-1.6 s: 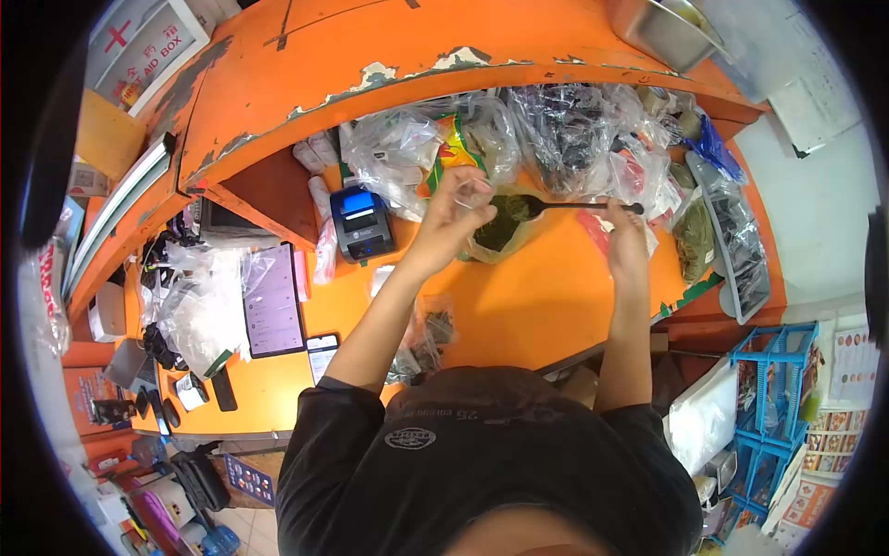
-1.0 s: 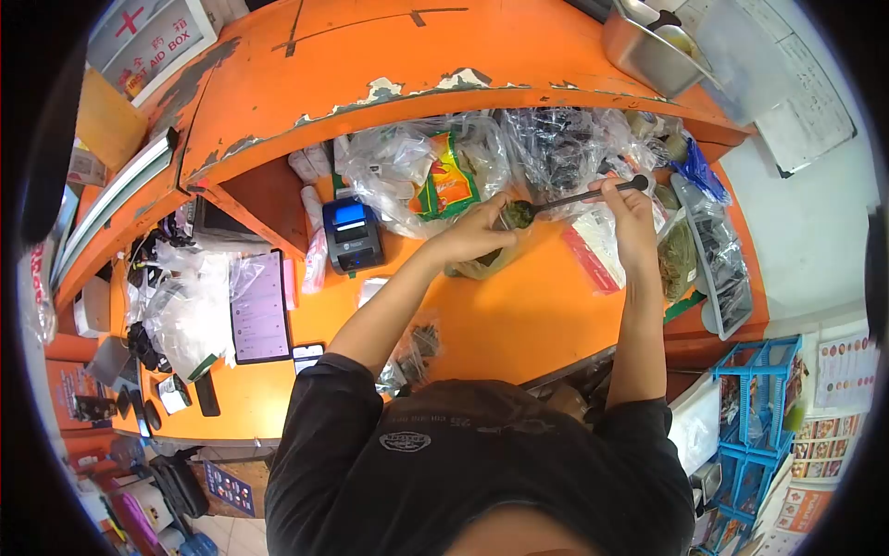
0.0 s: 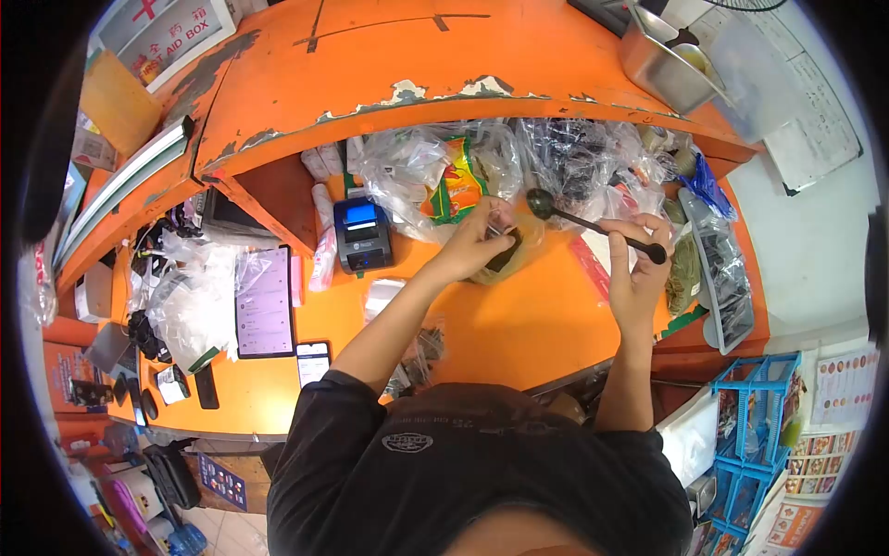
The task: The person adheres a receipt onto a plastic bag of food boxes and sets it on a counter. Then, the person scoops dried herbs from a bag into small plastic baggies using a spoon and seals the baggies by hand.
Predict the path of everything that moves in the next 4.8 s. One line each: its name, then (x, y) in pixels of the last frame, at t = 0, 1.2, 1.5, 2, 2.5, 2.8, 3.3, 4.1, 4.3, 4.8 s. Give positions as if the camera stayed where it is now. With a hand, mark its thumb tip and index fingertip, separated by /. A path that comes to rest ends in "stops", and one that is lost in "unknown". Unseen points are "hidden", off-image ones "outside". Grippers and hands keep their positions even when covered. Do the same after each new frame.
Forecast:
long black spoon: (594, 227) hidden hidden (527, 266) stops
small clear zip baggie: (500, 225) (497, 253) (488, 273) (407, 292) (434, 342) (448, 340) stops
small clear zip baggie: hidden hidden hidden hidden (389, 302) (400, 308) (541, 233) (529, 244) (522, 257) (497, 281)
left hand: (512, 241)/(510, 212) (501, 233)/(501, 229) (489, 253)/(490, 253) (377, 280)/(380, 279) (389, 313)/(388, 309) (396, 296)/(393, 297) (511, 239)/(507, 235) (527, 256)/(516, 266) (512, 262)/(505, 270) (504, 304)/(508, 245)
right hand: (601, 237)/(599, 228) (513, 239)/(511, 234) (496, 259)/(498, 261) (472, 295)/(474, 300) (434, 363)/(439, 356) (455, 319)/(455, 314) (551, 243)/(547, 244) (526, 264)/(525, 263) (517, 269)/(519, 271) (512, 283)/(510, 287)

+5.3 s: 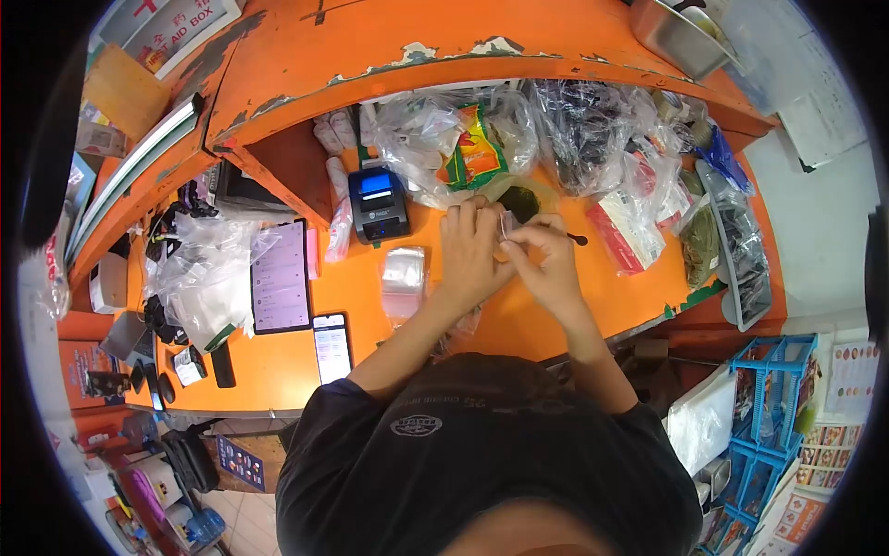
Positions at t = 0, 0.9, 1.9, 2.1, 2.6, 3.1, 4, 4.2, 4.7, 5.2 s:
long black spoon: (569, 236) (536, 200) (535, 215) (533, 216) (545, 213) (589, 200) (560, 200) (552, 200) (544, 217) (601, 180)
small clear zip baggie: (506, 234) (455, 233) (439, 240) (441, 238) (440, 235) (497, 172) (530, 198) (527, 196) (521, 193) (514, 191)
left hand: (517, 247)/(500, 209) (473, 241)/(449, 209) (464, 244)/(446, 213) (464, 243)/(449, 213) (462, 241)/(445, 211) (513, 187)/(502, 150) (537, 211)/(534, 179) (535, 209)/(531, 177) unknown
right hand: (506, 248)/(508, 243) (528, 197)/(527, 193) (532, 216)/(528, 211) (536, 214)/(532, 210) (554, 208)/(547, 208) (625, 197)/(607, 198) (575, 209)/(569, 198) (565, 219)/(556, 206) (567, 227)/(556, 212) (631, 189)/(622, 183)

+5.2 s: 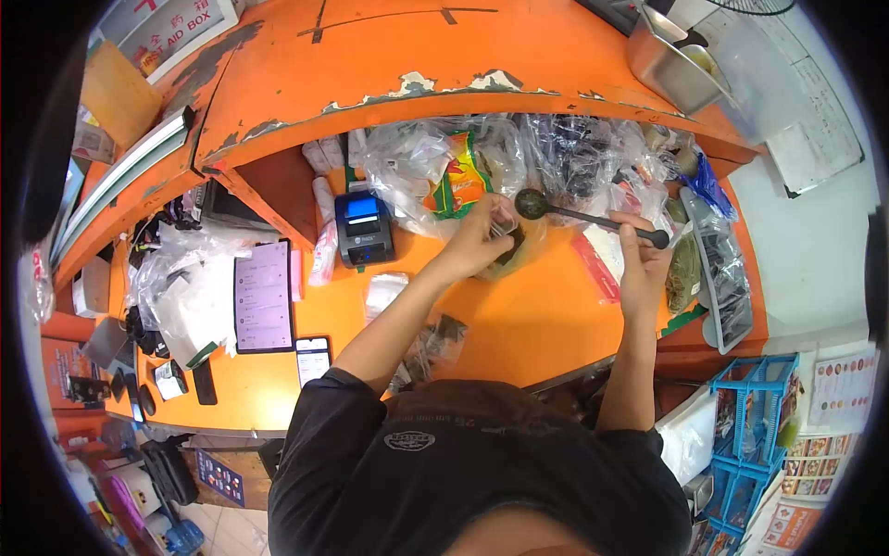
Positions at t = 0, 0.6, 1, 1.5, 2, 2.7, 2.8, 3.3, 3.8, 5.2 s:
long black spoon: (590, 218) (542, 249) (515, 265) stops
small clear zip baggie: (501, 222) (511, 231) (509, 243) (495, 270) (422, 286) (475, 365) stops
small clear zip baggie: hidden hidden hidden hidden hidden (391, 299) (401, 301) (552, 255) (538, 246) (511, 260)
left hand: (509, 240)/(507, 208) (518, 249)/(510, 205) (508, 235)/(507, 215) (499, 261)/(498, 256) (406, 269)/(411, 266) (391, 301)/(387, 303) (403, 286)/(399, 290) (517, 245)/(519, 233) (517, 238)/(508, 231) (503, 283)/(500, 283)
right hand: (619, 228)/(611, 222) (517, 247)/(522, 227) (537, 243)/(536, 238) (508, 265)/(509, 262) (529, 289)/(531, 293) (511, 291)/(513, 296) (502, 291)/(504, 295) (554, 249)/(548, 245) (556, 244)/(554, 237) (515, 286)/(515, 291)

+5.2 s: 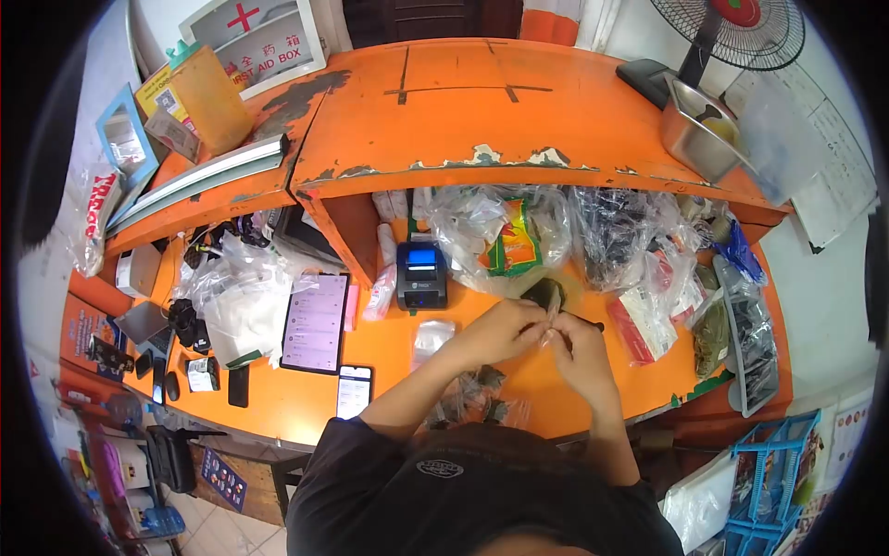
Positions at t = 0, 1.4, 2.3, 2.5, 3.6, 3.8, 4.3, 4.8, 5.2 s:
long black spoon: (583, 322) (583, 322) (548, 304) (556, 298) (576, 296) (578, 298) (584, 303) (610, 300) (640, 281)
small clear zip baggie: (551, 311) (517, 318) (491, 322) (494, 322) (494, 326) (494, 324) (491, 321) (539, 271) (563, 282)
left hand: (542, 330)/(539, 331) (521, 330)/(510, 300) (503, 333)/(490, 304) (505, 335)/(491, 307) (505, 336)/(495, 309) (504, 335)/(495, 309) (503, 332)/(490, 305) (550, 290)/(547, 251) (566, 302)/(575, 271)
right hand: (553, 334)/(552, 338) (589, 316)/(604, 308) (560, 322)/(553, 309) (564, 322)/(557, 309) (562, 313)/(559, 307) (566, 311)/(561, 308) (585, 307)/(575, 307) (637, 305)/(623, 305) (680, 278)/(662, 280)

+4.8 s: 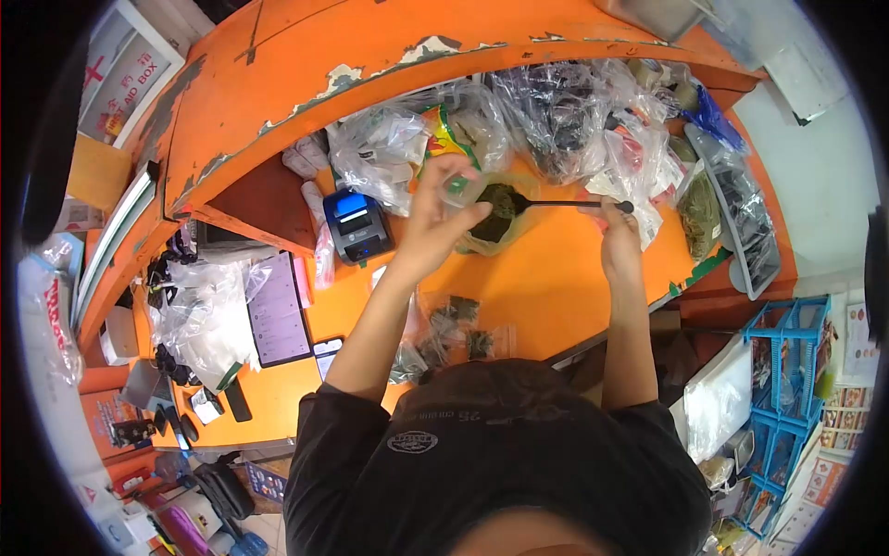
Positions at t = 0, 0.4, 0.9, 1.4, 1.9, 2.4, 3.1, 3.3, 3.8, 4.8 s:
long black spoon: (567, 203) (600, 174) (539, 199) (514, 219) (568, 177) (505, 244) stops
small clear zip baggie: (464, 190) (505, 191) (501, 199) (492, 195) (482, 193) (481, 197) (493, 196) (493, 197) (488, 223) (436, 303)
left hand: (484, 210)/(467, 163) (515, 214)/(517, 173) (514, 217)/(518, 183) (508, 207)/(499, 173) (498, 205)/(484, 172) (499, 211)/(484, 174) (506, 208)/(484, 173) (508, 211)/(487, 173) (486, 209)/(483, 200) (400, 271)/(404, 269)
right hand: (607, 198)/(589, 200) (653, 159)/(631, 164) (563, 190)/(553, 186) (541, 240)/(529, 228) (611, 188)/(602, 173) (514, 217)/(524, 184) (488, 218)/(505, 172) (490, 216)/(496, 179) (513, 213)/(512, 207) (504, 265)/(504, 267)

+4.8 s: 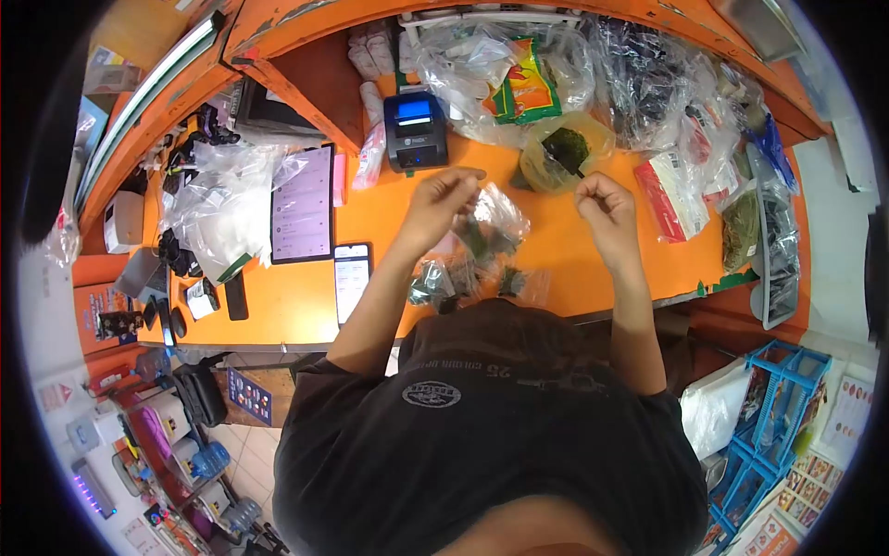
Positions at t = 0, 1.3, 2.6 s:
small clear zip baggie: hidden (560, 131) (550, 163)
left hand: (465, 178)/(468, 178) (558, 120)/(542, 129) (538, 191)/(523, 202)
right hand: (577, 198)/(577, 201) (560, 152)/(552, 147) (606, 235)/(605, 231)

